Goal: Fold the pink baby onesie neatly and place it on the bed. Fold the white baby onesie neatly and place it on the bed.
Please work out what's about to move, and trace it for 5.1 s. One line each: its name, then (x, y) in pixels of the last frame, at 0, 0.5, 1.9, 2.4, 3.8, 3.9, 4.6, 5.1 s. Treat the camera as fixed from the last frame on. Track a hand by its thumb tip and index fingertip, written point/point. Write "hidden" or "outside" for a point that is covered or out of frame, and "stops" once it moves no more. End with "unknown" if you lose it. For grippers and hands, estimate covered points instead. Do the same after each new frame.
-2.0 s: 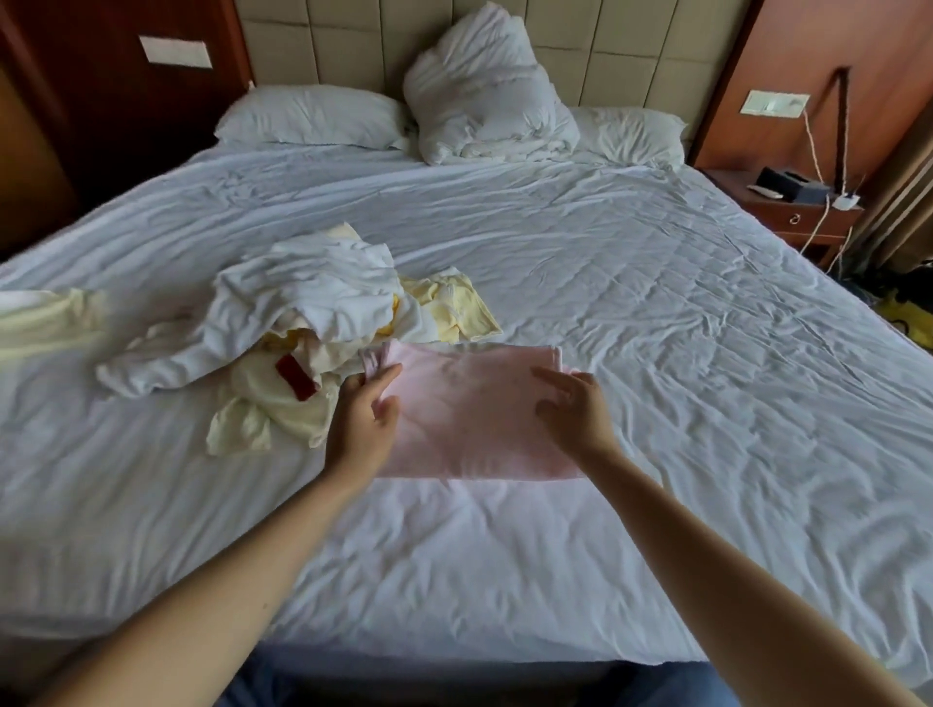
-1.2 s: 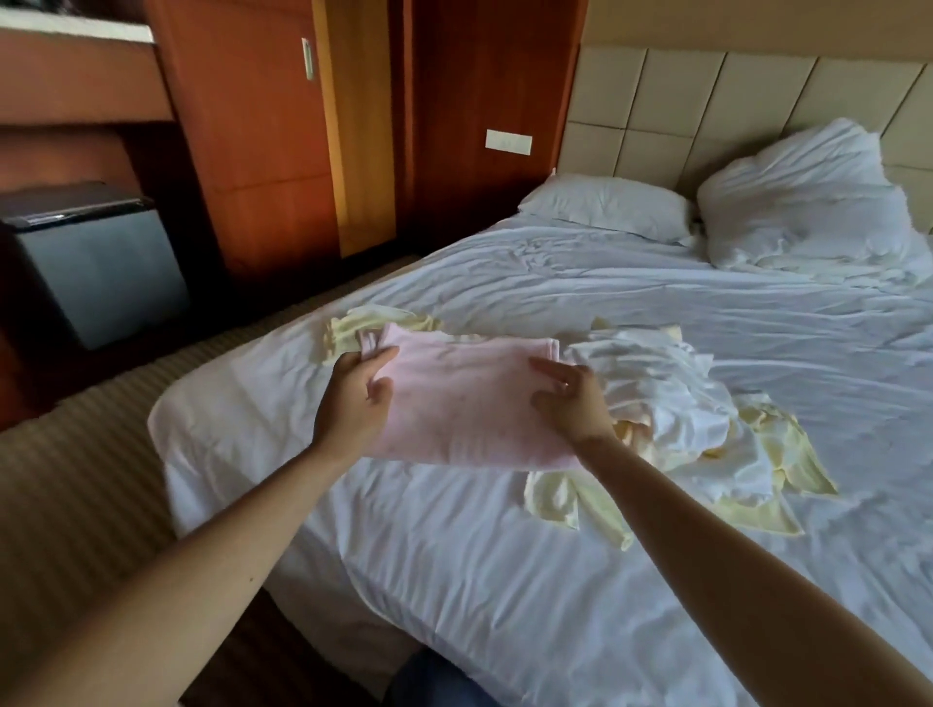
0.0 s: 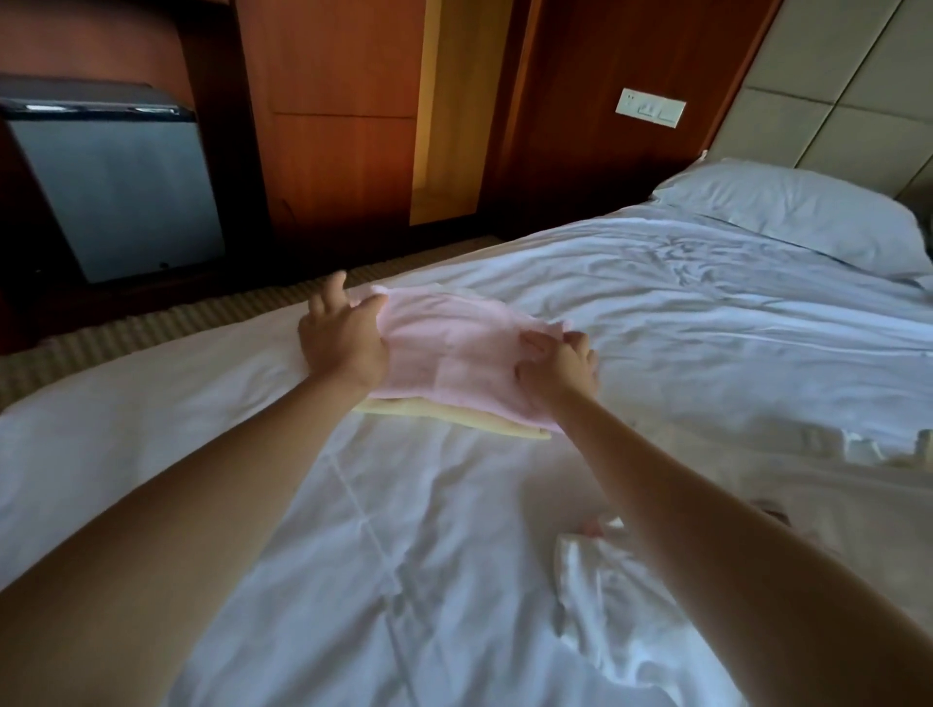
white baby onesie with red and blue print: (641, 612) (641, 612) (641, 612) outside hidden hidden hidden hidden
left hand: (365, 329)/(382, 291) (445, 354)/(439, 317) outside outside unknown
right hand: (527, 362)/(523, 333) (457, 357)/(471, 321) outside outside unknown

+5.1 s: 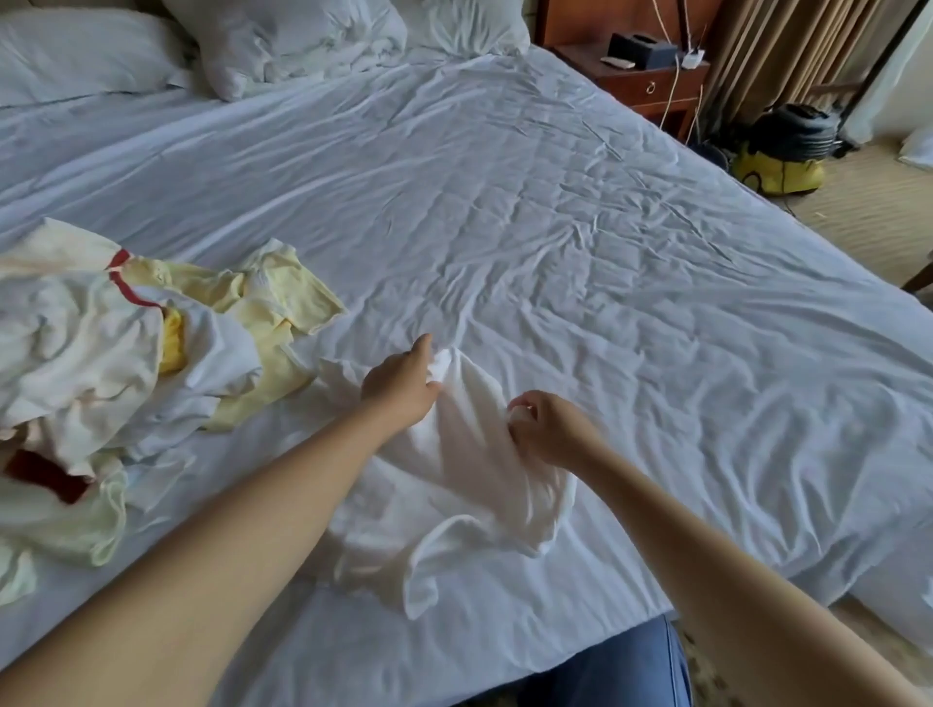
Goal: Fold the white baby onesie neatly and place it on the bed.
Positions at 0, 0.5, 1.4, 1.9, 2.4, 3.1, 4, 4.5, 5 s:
white baby onesie with red and blue print: (445, 474) (396, 401) (313, 541) (315, 553) (326, 541) (292, 483) (394, 204) outside (414, 316)
left hand: (437, 378)/(427, 340) (353, 212)/(346, 205) (183, 633)/(174, 595) (228, 614)/(210, 600) (205, 580)/(200, 580) (64, 353)/(77, 370) outside outside (333, 366)/(336, 356)
right hand: (520, 415)/(506, 415) (535, 248)/(527, 242) (371, 531)/(344, 519) (382, 586)/(381, 527) (418, 560)/(420, 543) (401, 337)/(404, 362) outside outside (520, 343)/(515, 345)

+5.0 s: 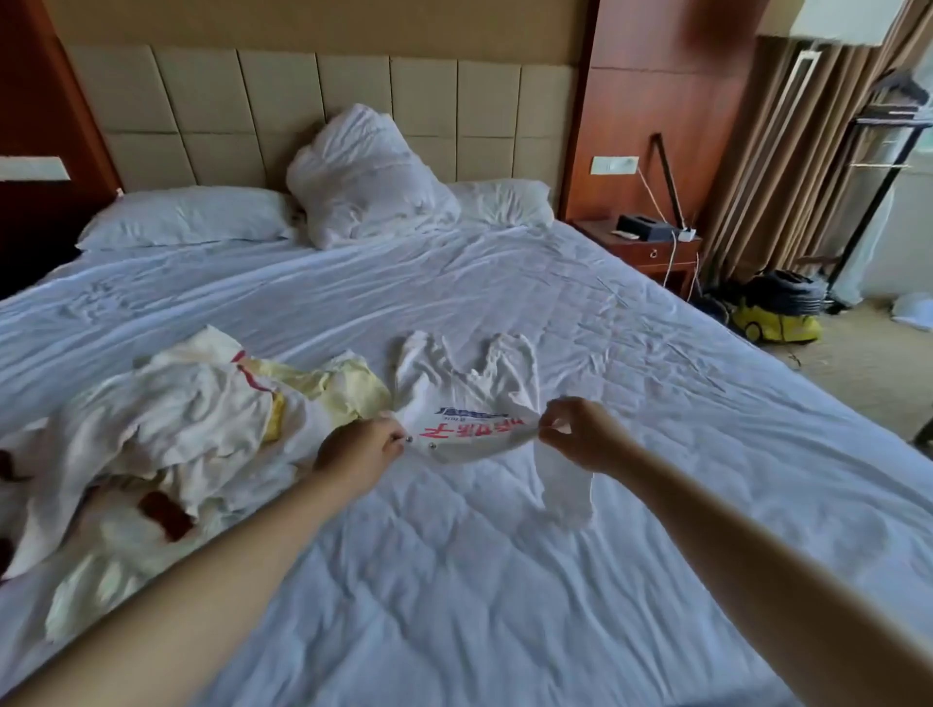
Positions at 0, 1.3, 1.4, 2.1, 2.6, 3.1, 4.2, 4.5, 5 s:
white baby onesie with red and blue print: (466, 408) (459, 491) (459, 490) (465, 483) (470, 488) (468, 485) (466, 480) (466, 480) (455, 484)
left hand: (402, 442)/(403, 436) (468, 619)/(454, 598) (511, 627)/(498, 595) (562, 578)/(548, 565) (541, 534)/(529, 531) (571, 603)/(560, 600) (569, 577)/(560, 514) (583, 595)/(563, 521) (540, 674)/(549, 595)
right hand: (545, 435)/(541, 436) (568, 596)/(550, 597) (592, 571)/(573, 559) (578, 532)/(576, 533) (588, 492)/(589, 490) (644, 546)/(641, 558) (674, 521)/(666, 507) (634, 490)/(632, 475) (486, 501)/(487, 489)

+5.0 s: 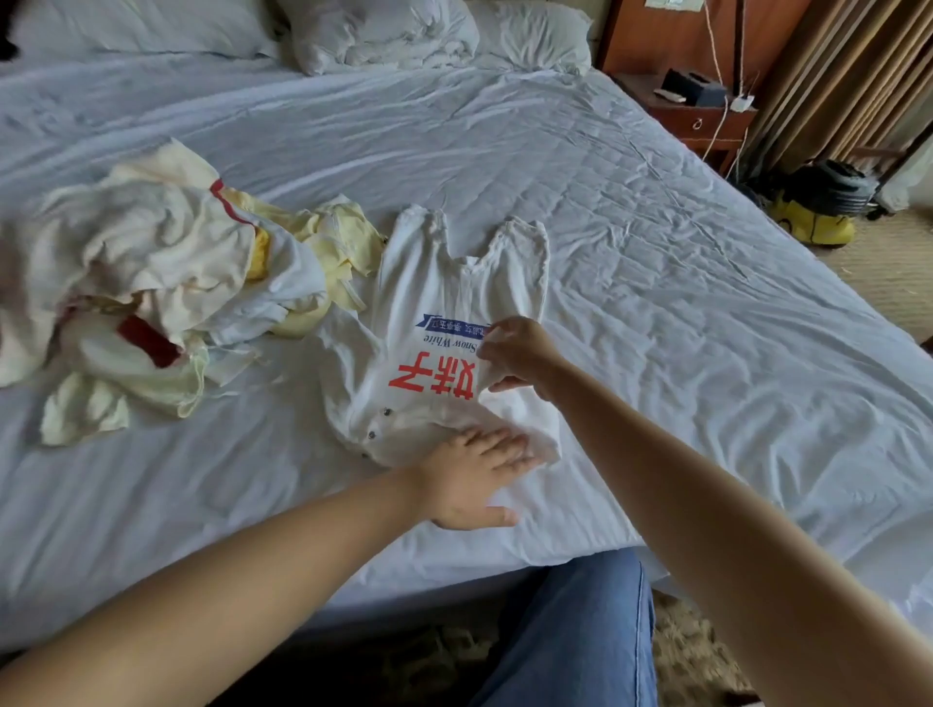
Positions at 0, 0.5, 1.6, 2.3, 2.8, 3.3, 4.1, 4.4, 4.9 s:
white baby onesie with red and blue print: (452, 335) (451, 341) (444, 339) (443, 355) (449, 347) (454, 347) (458, 346) (457, 344) (449, 387)
left hand: (518, 508)/(536, 446) (474, 412)/(479, 409) (340, 444)/(355, 413) (331, 446)/(352, 414) (339, 412)/(334, 403) (351, 430)/(381, 386) (381, 466)/(396, 415) (362, 432)/(381, 422) (374, 489)/(355, 488)
right hand: (483, 355)/(485, 343) (518, 370)/(498, 365) (349, 343)/(334, 323) (369, 346)/(357, 345) (419, 360)/(381, 333) (504, 333)/(477, 333) (511, 473)/(504, 444) (516, 437)/(500, 429) (527, 492)/(512, 485)

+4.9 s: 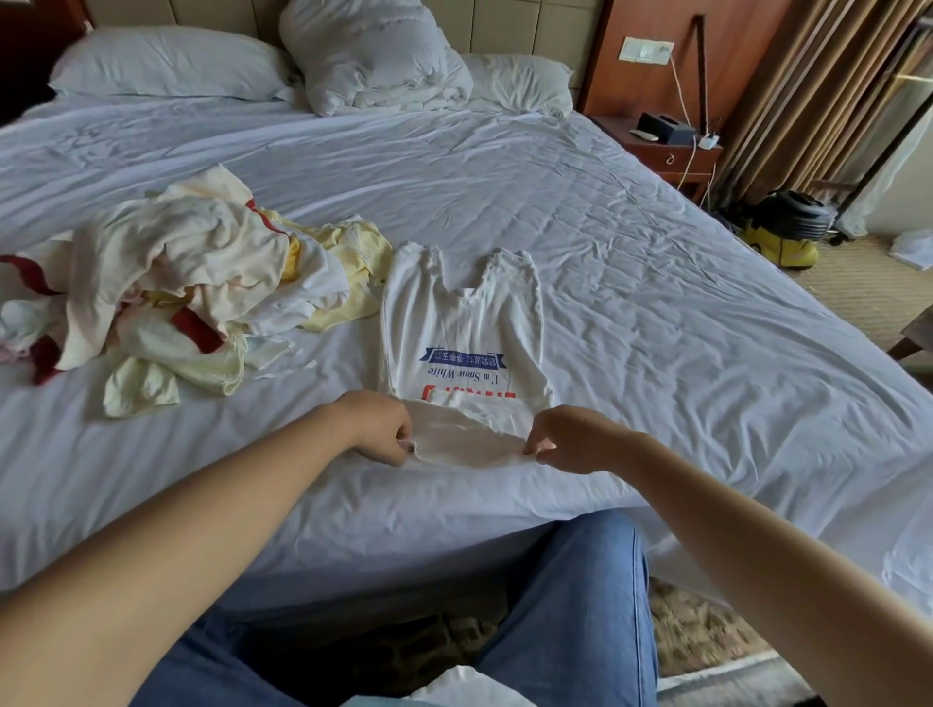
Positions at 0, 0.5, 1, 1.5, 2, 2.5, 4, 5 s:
left hand: (401, 450)/(384, 449) (436, 406)/(436, 402) (435, 402)/(430, 400) (432, 425)/(443, 416) (437, 452)/(440, 398) (409, 339)/(411, 325) (377, 237)/(373, 234) (398, 304)/(407, 301)
right hand: (534, 451)/(520, 448) (515, 412)/(512, 414) (503, 406)/(503, 404) (507, 401)/(501, 391) (472, 442)/(464, 402) (475, 346)/(463, 334) (433, 243)/(437, 236) (444, 300)/(428, 292)

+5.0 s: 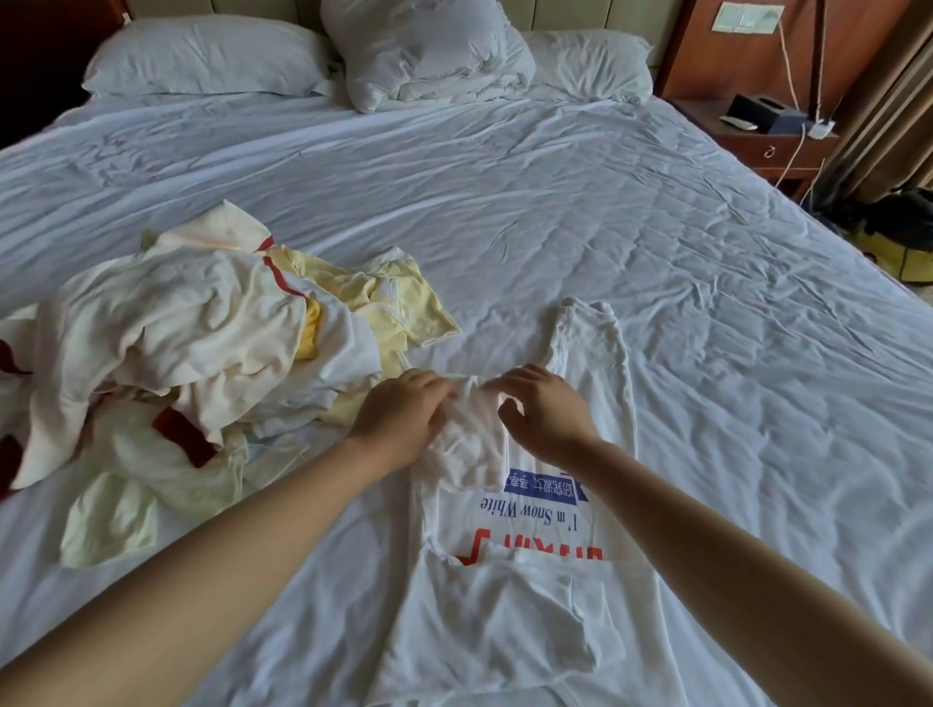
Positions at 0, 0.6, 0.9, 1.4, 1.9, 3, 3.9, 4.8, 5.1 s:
white baby onesie with red and blue print: (532, 503) (530, 506) (531, 505) (525, 504) (535, 501) (526, 534) (534, 565) (538, 558) (536, 571)
left hand: (443, 401)/(455, 390) (485, 451)/(466, 390) (545, 355)/(527, 342) (570, 337)/(559, 304) (580, 334)/(574, 323) (583, 470)/(564, 404) outside/(475, 646) (422, 648)/(400, 649) (434, 614)/(407, 640)
right hand: (505, 399)/(483, 382) (488, 427)/(485, 378) (583, 358)/(575, 332) (599, 326)/(603, 298) (631, 329)/(627, 309) (585, 470)/(593, 423) outside/(582, 634) (613, 687)/(586, 642) (635, 660)/(624, 648)

